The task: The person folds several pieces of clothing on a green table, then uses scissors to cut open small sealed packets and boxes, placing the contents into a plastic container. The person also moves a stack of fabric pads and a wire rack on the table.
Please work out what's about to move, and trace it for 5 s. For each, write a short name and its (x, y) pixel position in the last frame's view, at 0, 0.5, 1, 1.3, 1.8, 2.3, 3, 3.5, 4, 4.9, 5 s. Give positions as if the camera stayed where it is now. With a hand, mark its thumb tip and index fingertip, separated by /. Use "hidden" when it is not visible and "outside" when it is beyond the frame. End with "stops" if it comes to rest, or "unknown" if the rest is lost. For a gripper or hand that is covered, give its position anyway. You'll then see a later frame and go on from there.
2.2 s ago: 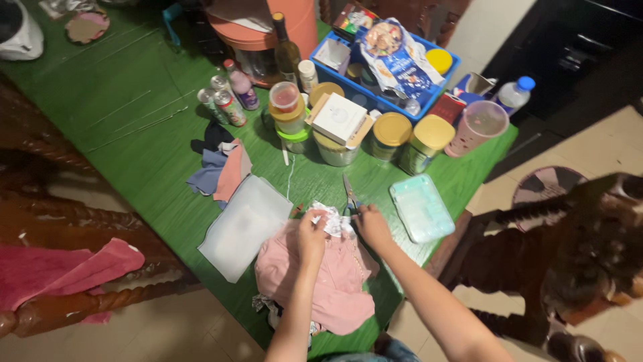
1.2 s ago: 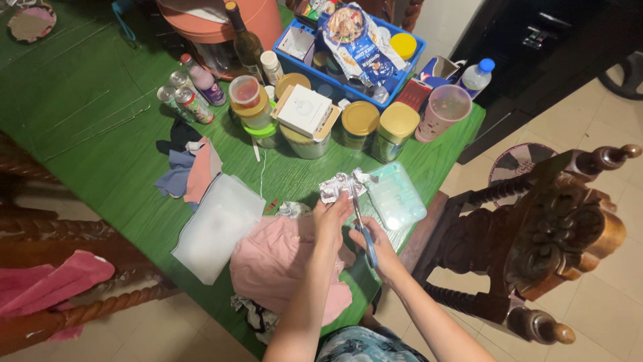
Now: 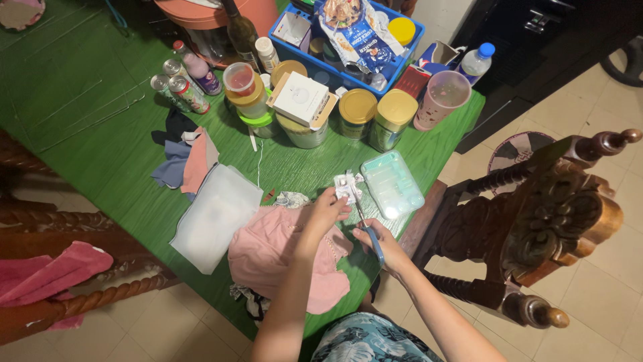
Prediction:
blue-handled scissors: (367, 227) (362, 228) (361, 227) (362, 225) (362, 213) (356, 217) stops
silver blister pack: (346, 187) (343, 188) (346, 194) (348, 196) (333, 185) (297, 68) (297, 41) (297, 143) hidden hidden hidden
small open purple box: (292, 28) (292, 28) (292, 28) (292, 28) (292, 28) (292, 28) (295, 3) (341, 70) (334, 187) (289, 214) (293, 212)
pink garment: (286, 257) (286, 257) (286, 257) (286, 257) (286, 257) (286, 257) (286, 257) (286, 257) (288, 251) (208, 239) (212, 235)
left hand: (346, 199)/(344, 194) (344, 194)/(345, 193) (346, 200)/(349, 200) (349, 203)/(350, 203) (337, 188)/(334, 182) (302, 72)/(284, 59) (302, 37)/(294, 25) (299, 149)/(295, 135) (331, 241)/(330, 217) (256, 205)/(247, 193) (275, 208)/(261, 194)
right hand: (353, 231)/(355, 230) (348, 231)/(351, 229) (351, 230)/(353, 231) (349, 226)/(352, 228) (362, 227)/(371, 218) (332, 72)/(330, 64) (308, 23)/(306, 24) (355, 110)/(357, 99) (346, 215)/(344, 208) (333, 227)/(328, 209) (336, 236)/(329, 222)

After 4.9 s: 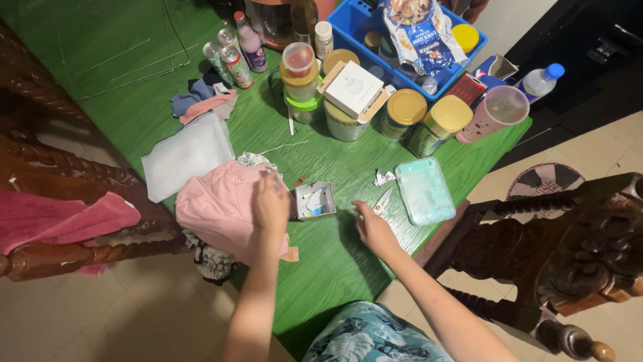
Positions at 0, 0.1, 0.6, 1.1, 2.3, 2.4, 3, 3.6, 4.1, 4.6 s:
blue-handled scissors: (378, 213) (376, 214) (358, 236) (358, 236) (404, 247) (402, 248) (392, 266) (390, 233) (379, 241) (379, 241)
silver blister pack: hidden hidden hidden (332, 188) (378, 209) (378, 211) (367, 230) stops
small open purple box: (314, 200) (317, 199) (316, 199) (311, 199) (311, 199) (311, 199) (311, 199) (311, 199) (318, 205) (329, 208)
left hand: (284, 185)/(278, 171) (303, 191)/(291, 175) (301, 195)/(290, 184) (332, 196)/(326, 183) (371, 212)/(370, 207) (371, 215)/(369, 209) (357, 232)/(357, 228) (322, 230)/(317, 221) (319, 223)/(304, 191) (323, 229)/(316, 193)
right hand: (357, 221)/(355, 202) (356, 230)/(352, 215) (372, 236)/(363, 224) (392, 192)/(395, 189) (391, 252)/(387, 240) (390, 252)/(385, 240) (377, 268)/(374, 259) (389, 227)/(388, 225) (335, 209)/(331, 204) (325, 209)/(323, 203)

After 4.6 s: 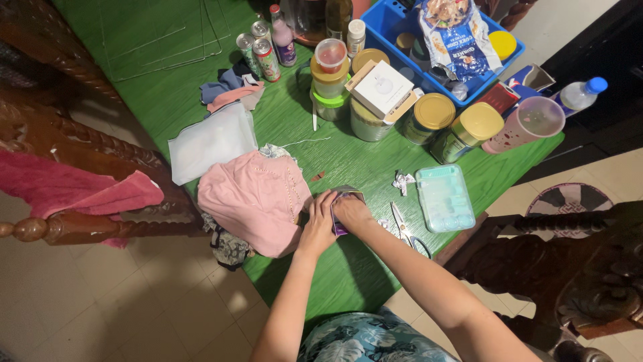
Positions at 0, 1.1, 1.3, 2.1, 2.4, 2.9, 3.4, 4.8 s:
small open purple box: (345, 209) (334, 203) (331, 206) (343, 205) (352, 215) (349, 216) (359, 197) (352, 191)
yellow number candles: hidden hidden (331, 206) hidden hidden hidden hidden (357, 217)
left hand: (338, 229)/(333, 192) (331, 221)/(318, 189) (330, 221)/(312, 192) (347, 220)/(370, 191) (366, 215)/(339, 181) (353, 207)/(330, 187) (321, 192)/(317, 185) (339, 191)/(328, 166)
right hand: (339, 210)/(337, 204) (357, 203)/(354, 193) (371, 220)/(377, 213) (364, 210)/(355, 207) (375, 214)/(362, 213) (372, 207)/(361, 211) (365, 220)/(364, 212) (378, 192)/(384, 190)

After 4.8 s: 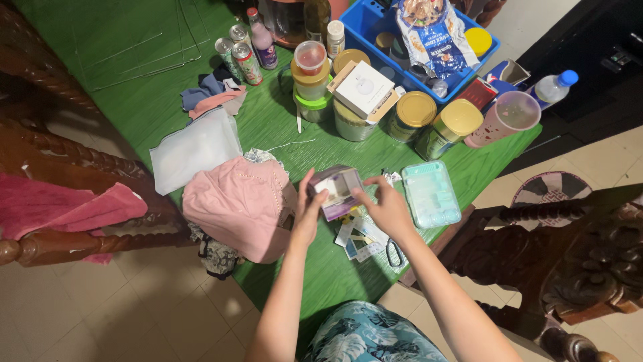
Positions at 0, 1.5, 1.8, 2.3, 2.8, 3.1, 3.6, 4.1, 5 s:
blue-handled scissors: (392, 241) (392, 241) (392, 241) (392, 241) (392, 241) (395, 238) (393, 227) (368, 215) (362, 211)
crumpled foil scrap: (391, 178) (377, 176) (338, 171) hidden hidden hidden hidden hidden hidden
small open purple box: (338, 192) (339, 167) stops
small foil pill packet: hidden hidden (342, 208) (362, 208) (369, 208) (362, 204) (348, 186) (340, 173) (334, 176)
left hand: (324, 192)/(313, 168) (327, 208)/(324, 200) (334, 210)/(336, 203) (363, 210)/(364, 203) (358, 208)/(364, 206) (354, 209)/(355, 202) (342, 191)/(342, 182) (334, 177)/(334, 170) (334, 180)/(335, 171)
right hand: (364, 191)/(370, 189) (372, 177)/(378, 176) (362, 164)/(362, 151) (369, 195)/(362, 188) (378, 207)/(373, 203) (383, 224)/(391, 217) (395, 242)/(404, 224) (365, 225)/(358, 211) (357, 216)/(353, 204)

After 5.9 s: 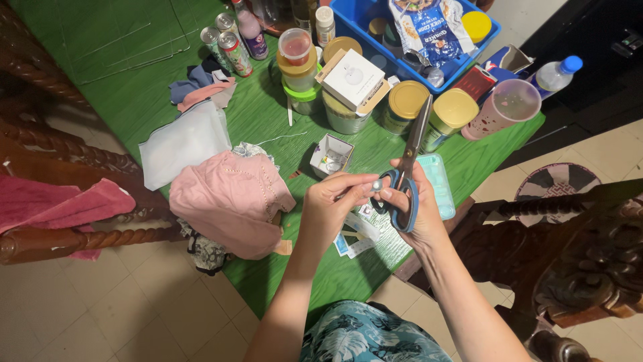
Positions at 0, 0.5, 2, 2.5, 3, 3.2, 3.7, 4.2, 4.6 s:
blue-handled scissors: (407, 166) (402, 169) (404, 214) (390, 233) stops
long white sachet with blue mark: (362, 225) (362, 225) (362, 225) (358, 227) (343, 215) (348, 211) (355, 207) (355, 210) (364, 198)
left hand: (366, 186)/(374, 175) (359, 183)/(365, 170) (365, 213)/(360, 199) (355, 233)/(352, 221) (339, 215)/(341, 213) (345, 212)/(347, 209) (354, 211)/(354, 205) (358, 208)/(355, 203) (359, 220)/(357, 218)
right hand: (383, 192)/(392, 162) (380, 192)/(386, 166) (399, 231)/(407, 218) (370, 238)/(380, 229) (388, 212)/(394, 204) (365, 214)/(360, 212) (366, 211)/(362, 208) (359, 208)/(357, 207) (369, 202)/(364, 193)

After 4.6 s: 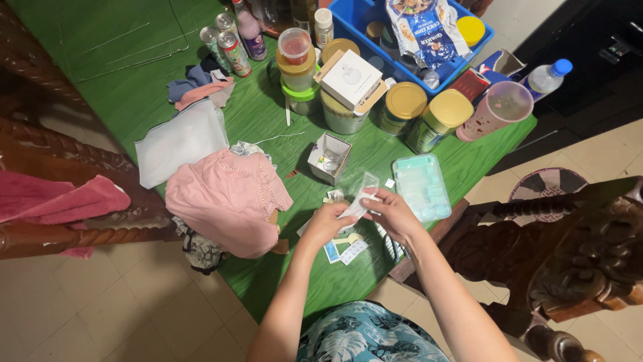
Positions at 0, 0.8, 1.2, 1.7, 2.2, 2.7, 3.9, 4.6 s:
long white sachet with blue mark: (361, 197) (345, 211) (347, 201) (365, 208) (352, 206) (328, 187) (325, 161) (327, 169)
left hand: (356, 219)/(354, 217) (352, 199)/(358, 198) (341, 186)/(359, 184) (360, 215)/(359, 211) (349, 209)/(350, 206) (316, 181)/(323, 180) (308, 217)/(305, 209) (318, 227)/(312, 209)
right hand: (366, 201)/(361, 192) (367, 206)/(362, 199) (371, 228)/(360, 218) (383, 196)/(383, 194) (360, 211)/(357, 203) (340, 177)/(336, 173) (338, 166)/(320, 158) (343, 214)/(345, 209)

